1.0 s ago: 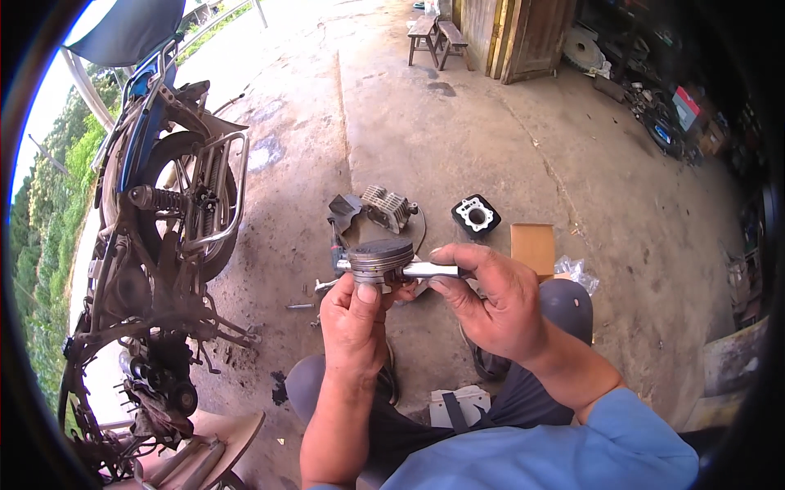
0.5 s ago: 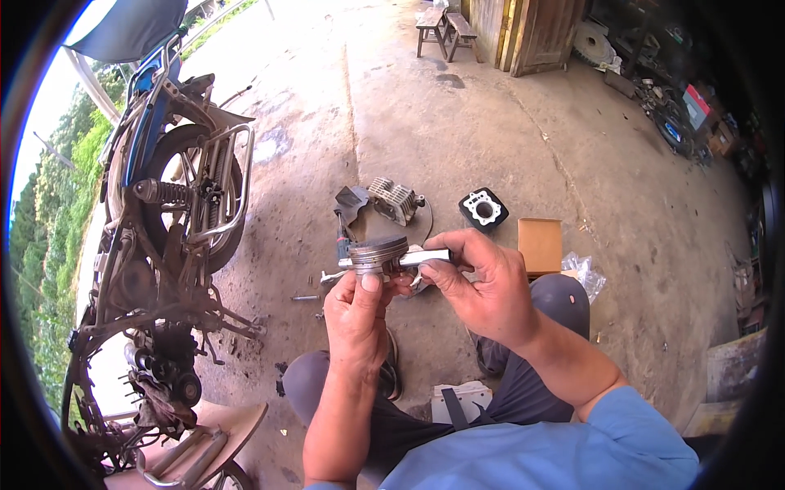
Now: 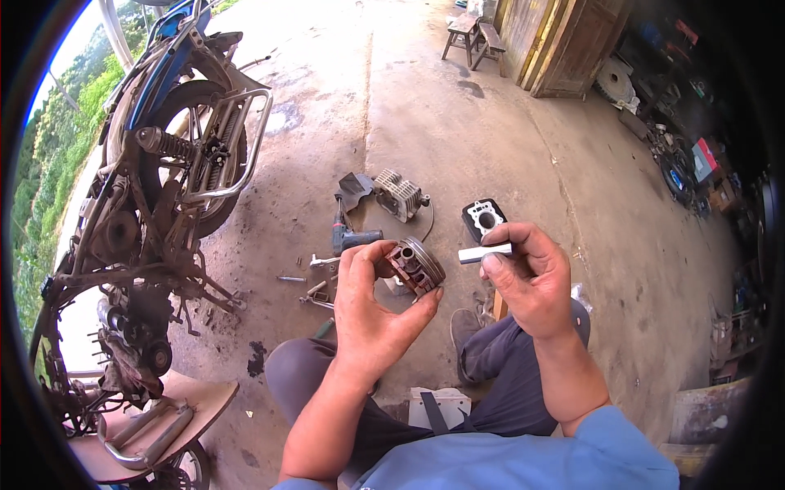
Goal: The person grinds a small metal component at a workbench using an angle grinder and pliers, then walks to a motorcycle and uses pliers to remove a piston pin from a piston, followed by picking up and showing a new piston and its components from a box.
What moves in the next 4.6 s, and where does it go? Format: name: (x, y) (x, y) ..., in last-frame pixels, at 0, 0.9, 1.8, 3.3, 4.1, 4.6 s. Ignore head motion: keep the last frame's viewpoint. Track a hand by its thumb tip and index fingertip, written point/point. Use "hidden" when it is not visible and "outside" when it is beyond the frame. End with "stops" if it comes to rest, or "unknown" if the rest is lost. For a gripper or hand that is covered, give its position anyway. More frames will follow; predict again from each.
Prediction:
worn metal piston: (415, 266) (422, 271) (421, 269) (402, 248) stops
shiny steel piston pin: (485, 252) (501, 247) (489, 251) (454, 270) stops
left hand: (427, 292)/(390, 246) (433, 292)/(399, 249) (433, 291)/(394, 247) (381, 270)/(408, 249) (378, 289)/(398, 244) (386, 288)/(402, 250)
right hand: (486, 262)/(488, 238) (507, 254)/(505, 231) (500, 257)/(495, 234) (452, 286)/(468, 263) stops

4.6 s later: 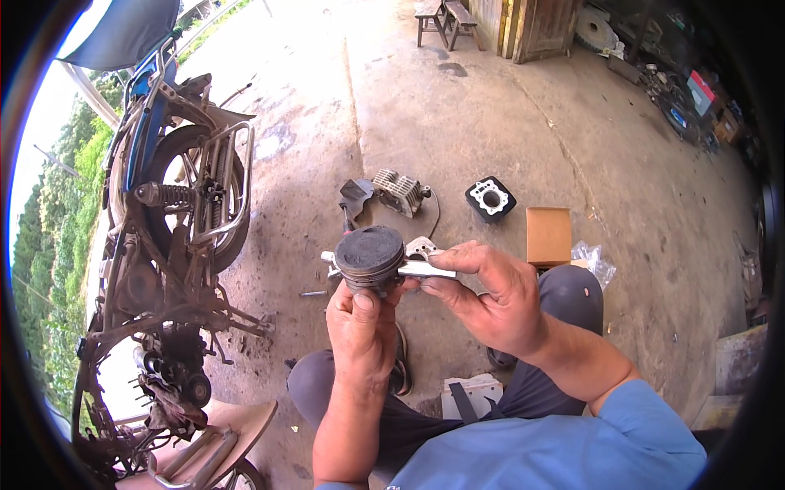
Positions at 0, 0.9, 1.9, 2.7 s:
worn metal piston: (370, 258) (392, 262) (377, 266) (366, 256)
shiny steel piston pin: (427, 269) (467, 224) (463, 239) (461, 244)
left hand: (361, 299)/(381, 257) (416, 288)/(372, 254) (365, 300)/(384, 255) (322, 285)/(385, 255)
right hand: (428, 286)/(443, 262) (478, 243)/(475, 209) (466, 260)/(464, 221) (475, 245)/(455, 220)

